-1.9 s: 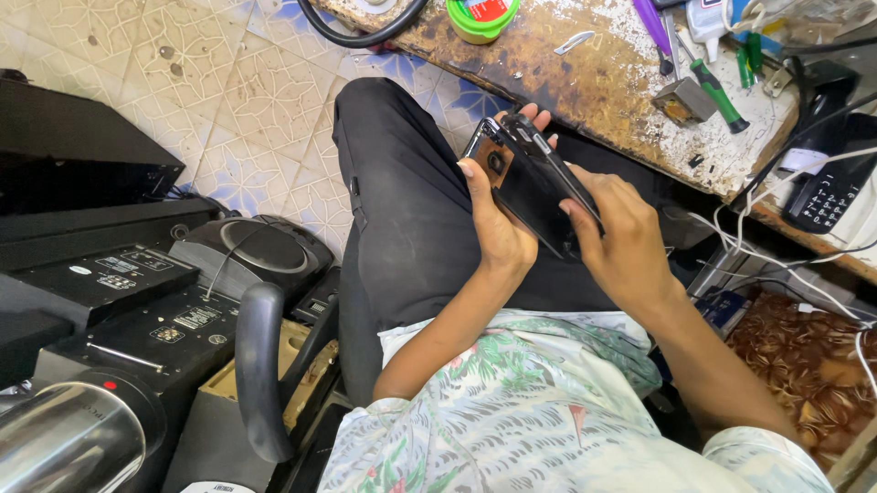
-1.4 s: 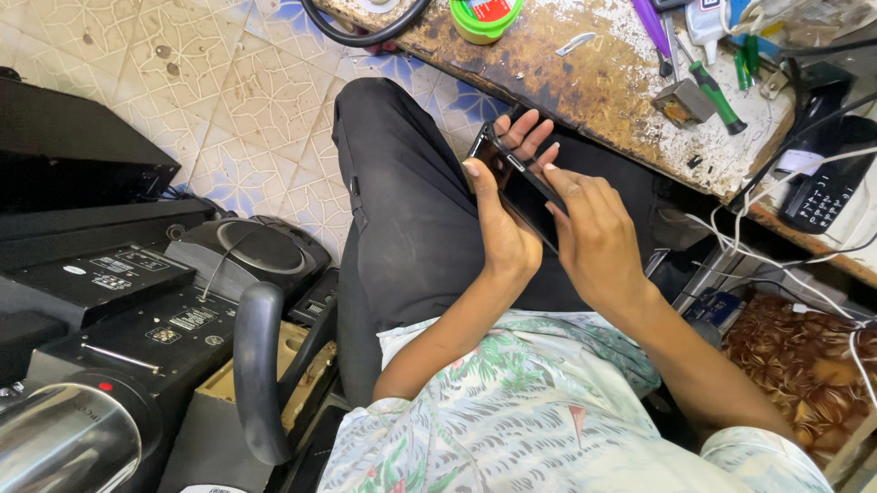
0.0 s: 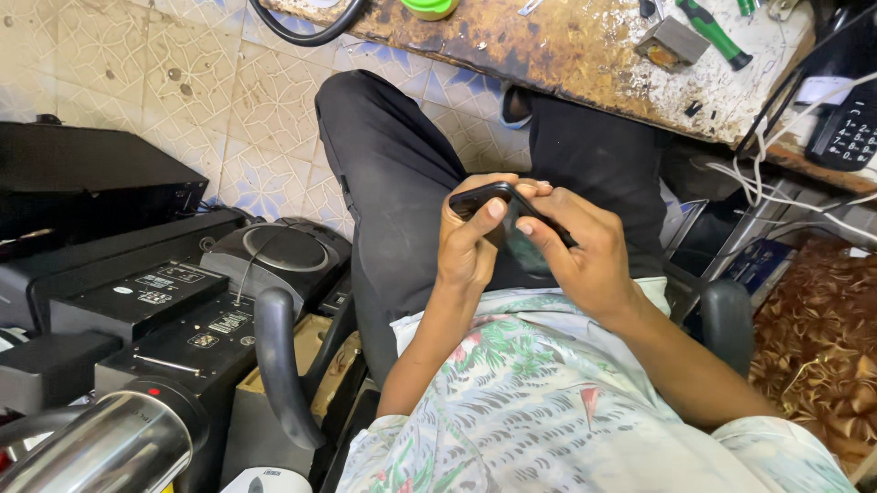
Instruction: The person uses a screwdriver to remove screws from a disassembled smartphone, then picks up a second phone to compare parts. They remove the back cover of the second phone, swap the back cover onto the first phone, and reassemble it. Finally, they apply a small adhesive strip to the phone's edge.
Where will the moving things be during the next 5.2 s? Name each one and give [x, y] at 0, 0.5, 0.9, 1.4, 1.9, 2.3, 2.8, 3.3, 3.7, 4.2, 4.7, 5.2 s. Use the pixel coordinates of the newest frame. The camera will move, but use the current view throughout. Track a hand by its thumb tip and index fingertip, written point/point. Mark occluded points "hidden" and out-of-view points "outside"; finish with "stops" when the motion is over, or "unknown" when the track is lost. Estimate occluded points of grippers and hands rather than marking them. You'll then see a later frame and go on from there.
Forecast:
black smartphone body: [510, 222] [531, 218] [534, 221] [533, 215] [547, 232] [521, 220] [498, 206] [492, 209] [496, 209] [569, 95] [582, 95] [581, 106]
dark phone back cover: hidden [524, 227] [524, 232] [516, 229] [527, 252] hidden hidden hidden hidden [498, 206] [491, 210] [492, 214]
left hand: [505, 208]/[515, 180] [530, 240]/[532, 227] [519, 239]/[521, 230] [527, 252]/[532, 236] [483, 259]/[497, 246] [432, 210]/[500, 168] [427, 190]/[483, 140] [425, 184]/[483, 137] [426, 184]/[485, 136] [407, 185]/[481, 129] [389, 195]/[469, 128] [387, 206]/[471, 131]
right hand: [516, 221]/[517, 215] [538, 237]/[533, 226] [535, 241]/[534, 230] [532, 245]/[538, 236] [540, 268]/[547, 254] [531, 240]/[539, 221] [519, 256]/[525, 204] [515, 246]/[518, 200] [523, 241]/[525, 197] [609, 120]/[564, 90] [595, 119]/[582, 96] [607, 113]/[576, 129]

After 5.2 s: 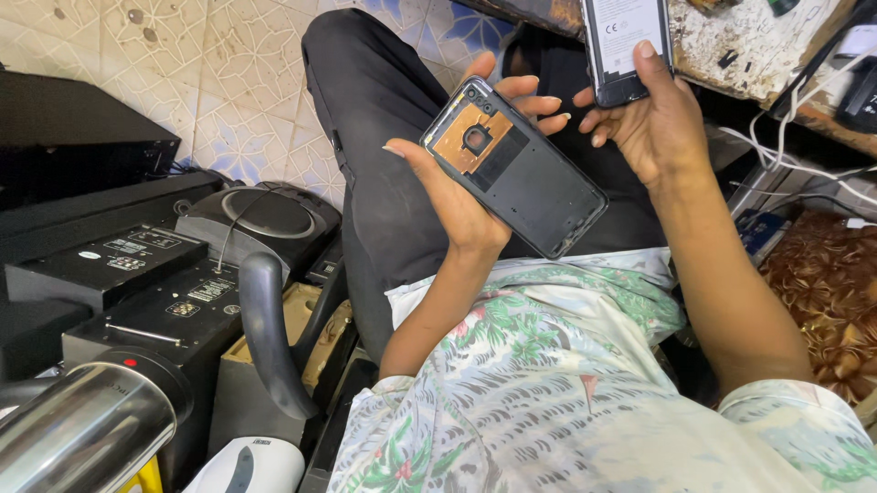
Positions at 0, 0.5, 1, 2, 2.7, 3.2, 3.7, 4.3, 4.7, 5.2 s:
black smartphone body: [625, 38] [625, 56] [606, 25] stops
dark phone back cover: [514, 167] [515, 173] [512, 170] [509, 189] [506, 188] [499, 188] [504, 190] [506, 197] stops
left hand: [393, 155]/[493, 67] [388, 161]/[498, 73] [388, 174]/[476, 81] [402, 203]/[479, 109] [405, 202]/[480, 107] [396, 202]/[469, 109] [399, 202]/[476, 108] [408, 211]/[481, 114] [412, 212]/[485, 116] [417, 213]/[490, 117]
right hand: [641, 56]/[599, 77] [639, 62]/[598, 76] [596, 207]/[593, 184] [550, 171]/[554, 167] [547, 162]/[545, 157] [555, 170]/[554, 152] [541, 181]/[546, 174] [548, 170]/[556, 168] [538, 181]/[555, 162] [554, 163]/[558, 162]

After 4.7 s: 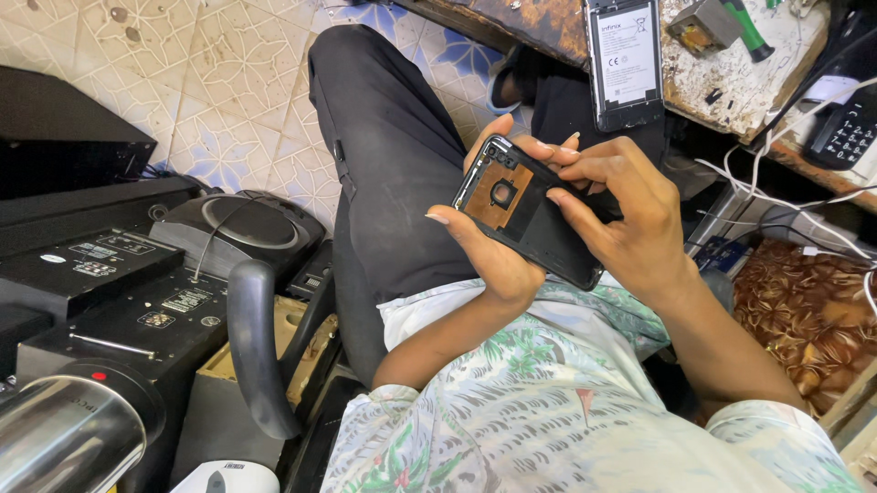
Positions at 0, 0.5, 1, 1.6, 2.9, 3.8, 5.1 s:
black smartphone body: [625, 55] [625, 55] [625, 55] [625, 55] [629, 42] [587, 373] [574, 175]
dark phone back cover: [529, 212] [531, 212] [529, 214] [533, 215] [541, 209] [510, 194] [519, 210]
left hand: [436, 223]/[508, 134] [441, 224]/[512, 136] [437, 230]/[507, 141] [446, 239]/[515, 147] [439, 194]/[509, 138] [412, 183]/[475, 130] [438, 184]/[483, 148]
right hand: [552, 198]/[570, 182] [568, 183]/[572, 181] [561, 193]/[564, 183] [572, 187]/[567, 188] [578, 139]/[615, 63] [603, 333]/[574, 328] [596, 211]/[594, 166]

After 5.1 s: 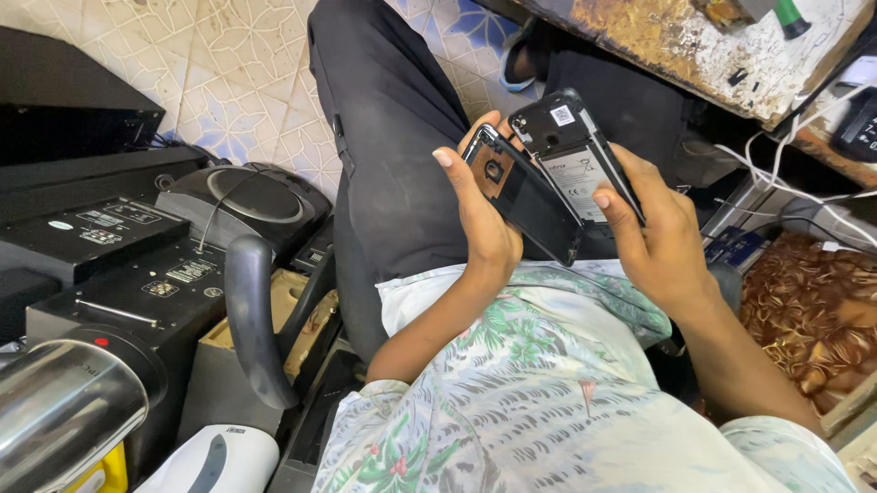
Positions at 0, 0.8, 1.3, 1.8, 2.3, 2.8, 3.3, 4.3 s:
black smartphone body: [575, 162] [546, 166] [539, 169] [533, 170] [514, 186] [510, 189] [535, 179] [588, 195]
dark phone back cover: [522, 194] [520, 192] [521, 191] [520, 191] [510, 192] [522, 186] [533, 180] [579, 202]
left hand: [438, 165]/[488, 127] [447, 155]/[504, 120] [451, 153]/[507, 121] [452, 151]/[506, 120] [451, 147]/[500, 122] [448, 149]/[495, 127] [467, 147]/[493, 123] [525, 182]/[534, 182]
right hand: [601, 199]/[603, 151] [565, 203]/[561, 160] [561, 207]/[560, 160] [557, 207]/[555, 160] [531, 221]/[531, 177] [532, 241]/[521, 189] [555, 206]/[553, 176] [597, 215]/[592, 206]

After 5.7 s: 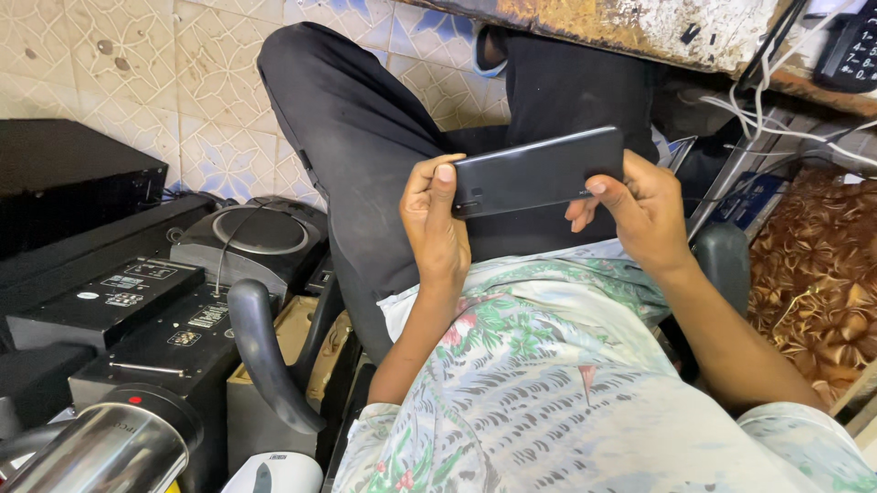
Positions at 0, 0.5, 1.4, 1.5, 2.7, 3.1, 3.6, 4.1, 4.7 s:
black smartphone body: [537, 174] [548, 150] [506, 136] [497, 128] [482, 164] [444, 150] [440, 149] [495, 143] [475, 145]
dark phone back cover: [537, 173] [548, 150] [506, 136] [497, 128] [486, 162] [489, 158] [494, 151] [501, 141] hidden
left hand: [443, 173]/[456, 168] [472, 179]/[491, 204] [523, 179]/[517, 214] [516, 169]/[510, 205] [498, 185]/[417, 84] [482, 161]/[382, 96] [485, 140]/[404, 108] [499, 164]/[449, 61] [491, 145]/[449, 77]
right hand: [588, 184]/[581, 208] [617, 164]/[597, 188] [562, 186]/[548, 207] [557, 175]/[543, 197] [526, 198]/[520, 259] [506, 203]/[494, 161] [497, 181]/[494, 163] [570, 218]/[558, 166] [563, 191]/[532, 161]

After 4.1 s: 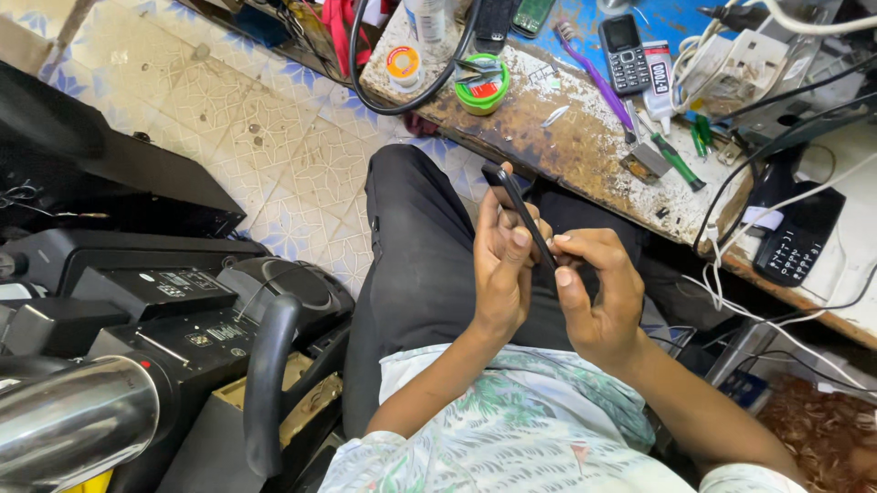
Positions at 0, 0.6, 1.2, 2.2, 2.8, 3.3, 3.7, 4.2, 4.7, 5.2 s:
black smartphone body: [526, 225] [514, 223] [510, 226] [509, 225] [483, 220] [483, 239] [485, 239] [519, 212] [530, 204] [544, 199]
left hand: [526, 235]/[510, 181] [524, 222]/[508, 188] [519, 222]/[501, 194] [519, 224]/[494, 198] [486, 203]/[478, 172] [465, 204]/[478, 184] [445, 201]/[468, 179] [495, 225]/[505, 235] [528, 246]/[532, 239] [547, 264]/[549, 264]
right hand: [563, 276]/[561, 246] [562, 263]/[547, 240] [557, 256]/[546, 239] [559, 237]/[553, 234] [537, 238]/[517, 252] [534, 242]/[518, 263] [539, 238]/[524, 260] [577, 222]/[554, 236] [591, 217]/[562, 226] [598, 218]/[572, 229]

